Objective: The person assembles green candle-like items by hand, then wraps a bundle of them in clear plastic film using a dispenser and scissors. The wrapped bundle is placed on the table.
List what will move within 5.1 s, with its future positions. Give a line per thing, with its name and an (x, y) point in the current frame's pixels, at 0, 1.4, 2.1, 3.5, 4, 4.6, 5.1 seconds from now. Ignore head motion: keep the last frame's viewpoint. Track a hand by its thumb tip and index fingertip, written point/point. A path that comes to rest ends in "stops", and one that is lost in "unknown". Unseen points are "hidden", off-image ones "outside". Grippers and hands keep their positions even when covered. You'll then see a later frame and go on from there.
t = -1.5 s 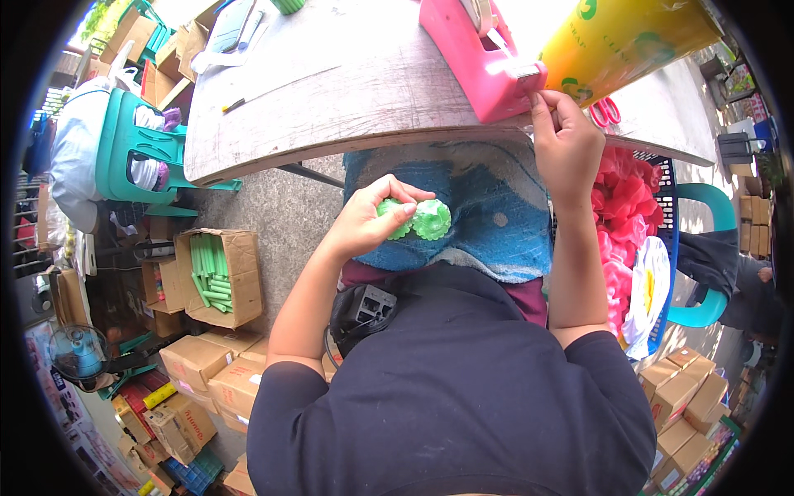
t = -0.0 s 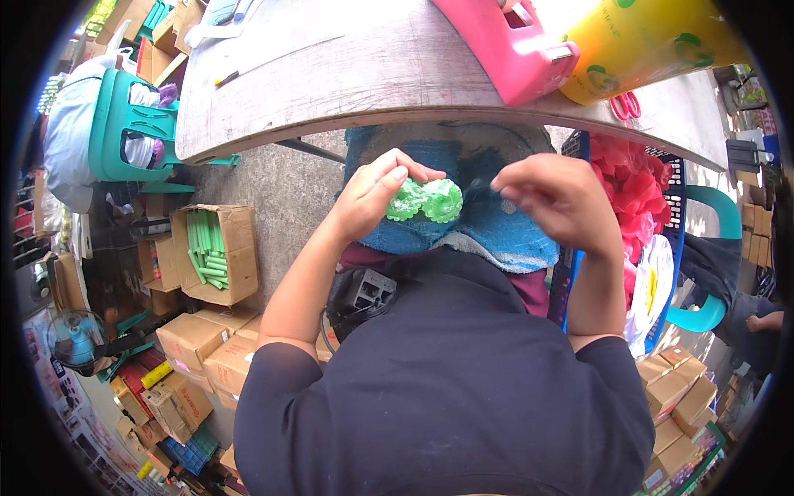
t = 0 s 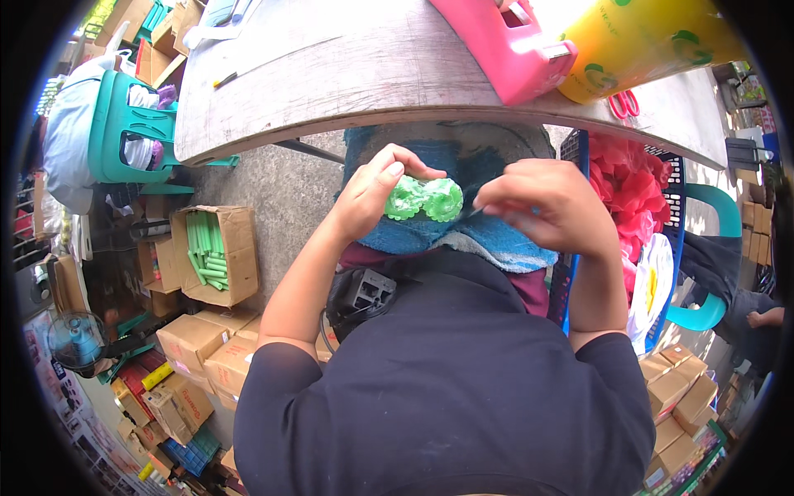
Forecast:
wrapped bundle of green candles: (424, 200) (418, 219) (415, 209) (393, 191) (400, 192) (449, 185) (398, 158)
left hand: (404, 166)/(419, 173) (411, 224)/(418, 206) (406, 181)/(412, 184) (363, 184)/(383, 166) (382, 183)/(370, 135) (337, 173)/(406, 174) (387, 176)/(385, 138)
right hand: (496, 205)/(495, 202) (442, 173)/(461, 150) (442, 227)/(424, 204) (389, 219)/(402, 166) (403, 221)/(404, 181) (509, 156)/(478, 135) (444, 138)/(455, 85)

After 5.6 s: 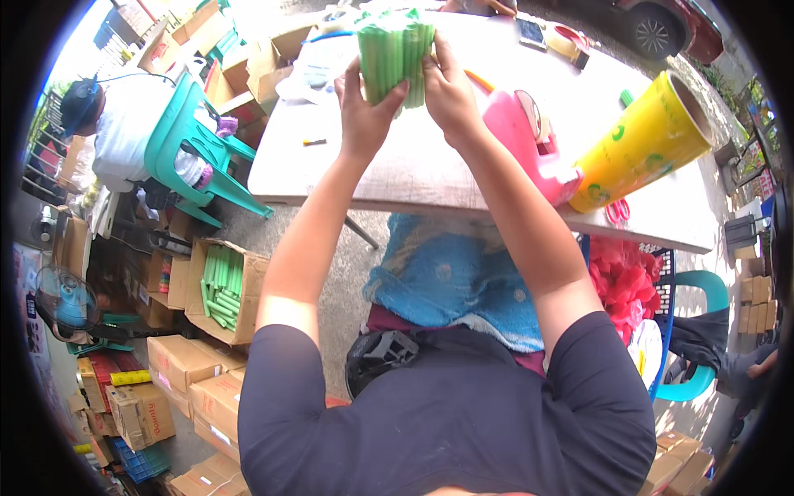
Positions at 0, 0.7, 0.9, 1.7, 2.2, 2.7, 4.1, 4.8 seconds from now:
wrapped bundle of green candles: (396, 60) (417, 41) stops
pink tape dispenser: (531, 146) (531, 146) (531, 146) (528, 143) (548, 171) stops
yellow cling wrap roll: (639, 143) (639, 143) (639, 143) (620, 121) (672, 217) (472, 287) (484, 287) (481, 283)
left hand: (414, 89)/(384, 61) (425, 74)/(398, 57) (473, 126)/(466, 100) (484, 188)/(501, 142) (496, 207)/(491, 172) (466, 312)/(482, 289) (452, 289)/(452, 282) (445, 284)/(439, 277)
right hand: (436, 59)/(439, 37) (440, 71)/(447, 65) (457, 182)/(489, 130) (575, 175)/(637, 161) (567, 303)/(615, 243) (510, 322)/(501, 263) (538, 285)/(541, 282) (540, 273)/(542, 271)

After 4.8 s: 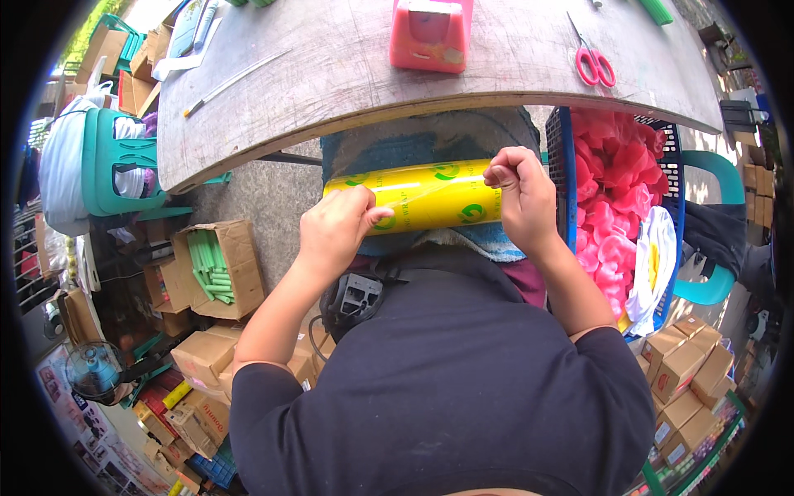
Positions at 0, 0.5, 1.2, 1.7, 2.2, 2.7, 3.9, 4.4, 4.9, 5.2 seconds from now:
yellow cling wrap roll: (419, 197) (414, 189) (405, 190) (425, 207) (429, 154) (436, 155) (444, 219) stops
pair of green ribbed candles: (656, 10) (656, 10) (656, 10) (656, 10) (656, 10) (656, 10) (656, 10) (656, 10) outside (646, 20)
left hand: (379, 209)/(368, 204) (336, 208)/(339, 197) (334, 192)/(329, 188) (328, 202)/(324, 191) (254, 163)/(239, 157) (289, 140)/(277, 133) outside/(571, 452) (507, 493)/(620, 399) (532, 468)/(647, 346) (512, 489)/(629, 370)
right hand: (495, 167)/(495, 164) (495, 159)/(498, 158) (487, 162)/(489, 161) (532, 168)/(535, 169) (655, 119)/(657, 112) (641, 130)/(638, 122) (610, 457)/(593, 458) outside outside (617, 11)/outside

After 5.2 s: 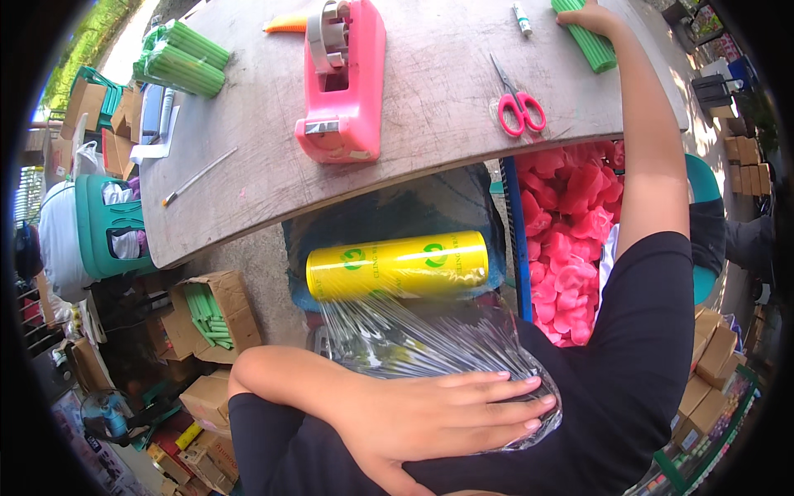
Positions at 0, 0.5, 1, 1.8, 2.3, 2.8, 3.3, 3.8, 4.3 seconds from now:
pair of green ribbed candles: (587, 33) (578, 207) (390, 360) (415, 390) (415, 383) (404, 337) (414, 391) (416, 394) (425, 395)
left hand: outside/(531, 423) outside/(489, 485) outside/(481, 494) outside outside/(485, 490) outside/(484, 489) outside/(487, 490) (358, 480)/(372, 465) (380, 445)/(379, 423)
right hand: (563, 23)/outside (615, 190)/(559, 101) (384, 410)/(349, 326) (407, 438)/(359, 354) (397, 427)/(344, 357) (379, 323)/(360, 310) (397, 428)/(347, 359) (399, 424)/(349, 357) (395, 427)/(352, 364)

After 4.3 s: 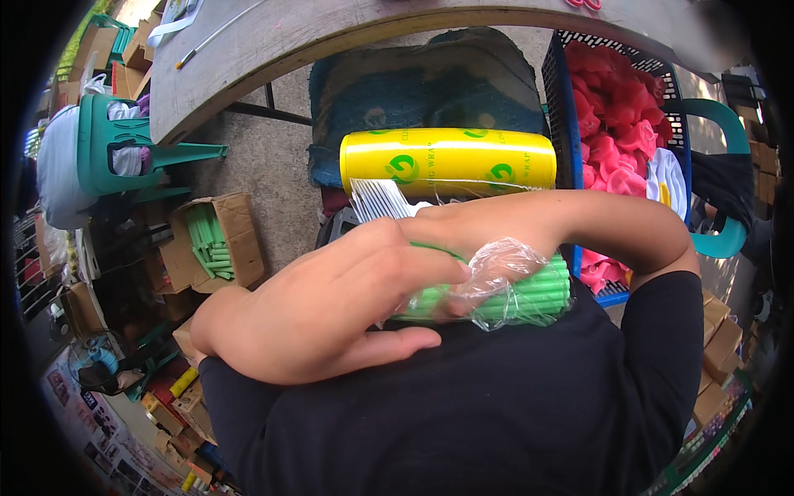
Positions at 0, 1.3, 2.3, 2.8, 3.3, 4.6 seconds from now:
pair of green ribbed candles: (478, 288) (464, 282) (464, 243) (468, 239) (459, 237) (454, 232)
left hand: (427, 343)/(442, 281) (387, 239)/(384, 240) (372, 205)/(398, 212) (420, 241)/(424, 202) (397, 237)/(401, 211) (436, 279)/(447, 191)
right hand: (445, 320)/(383, 234) (501, 190)/(508, 205) (526, 224)/(501, 221) (547, 211)/(547, 207) (487, 197)/(468, 197) (488, 183)/(488, 182)

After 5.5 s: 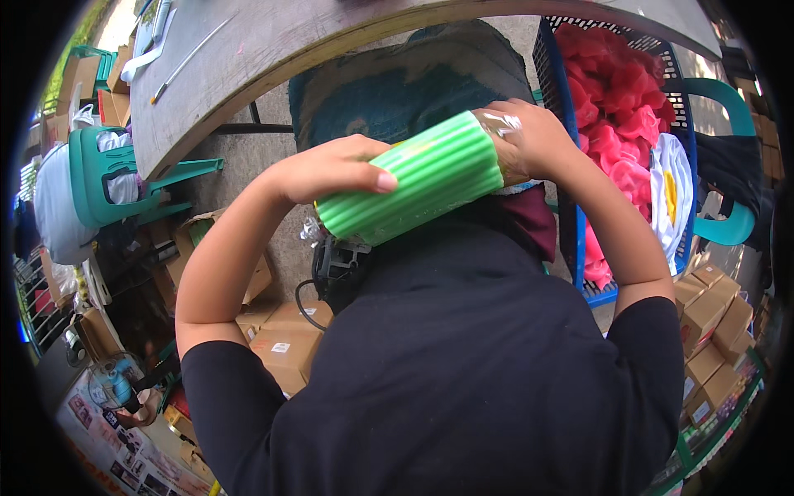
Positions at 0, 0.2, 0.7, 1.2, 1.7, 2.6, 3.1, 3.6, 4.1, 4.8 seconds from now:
pair of green ribbed candles: (411, 180) (389, 139) (384, 122) (384, 120) (387, 122) (351, 120) (327, 122) (293, 119) (248, 107) (224, 112)
pink-handled scissors: hidden outside outside (567, 22) (513, 125) (435, 130) (389, 158) (352, 183) (350, 162) (390, 142)
left hand: (388, 190)/(406, 166) (337, 108)/(382, 123) (338, 87)/(400, 99) (337, 83)/(400, 97) (341, 84)/(405, 98) (276, 108)/(364, 93) (244, 119)/(322, 94) (204, 133)/(302, 94) (173, 139)/(285, 74) (168, 165)/(260, 73)
right hand: (478, 132)/(474, 124) (516, 51)/(514, 47) outside (572, 33)/(573, 19) (545, 132)/(523, 95) (464, 133)/(447, 109) (410, 162)/(386, 143) (372, 184)/(359, 158) (375, 175)/(364, 139) (407, 151)/(407, 130)

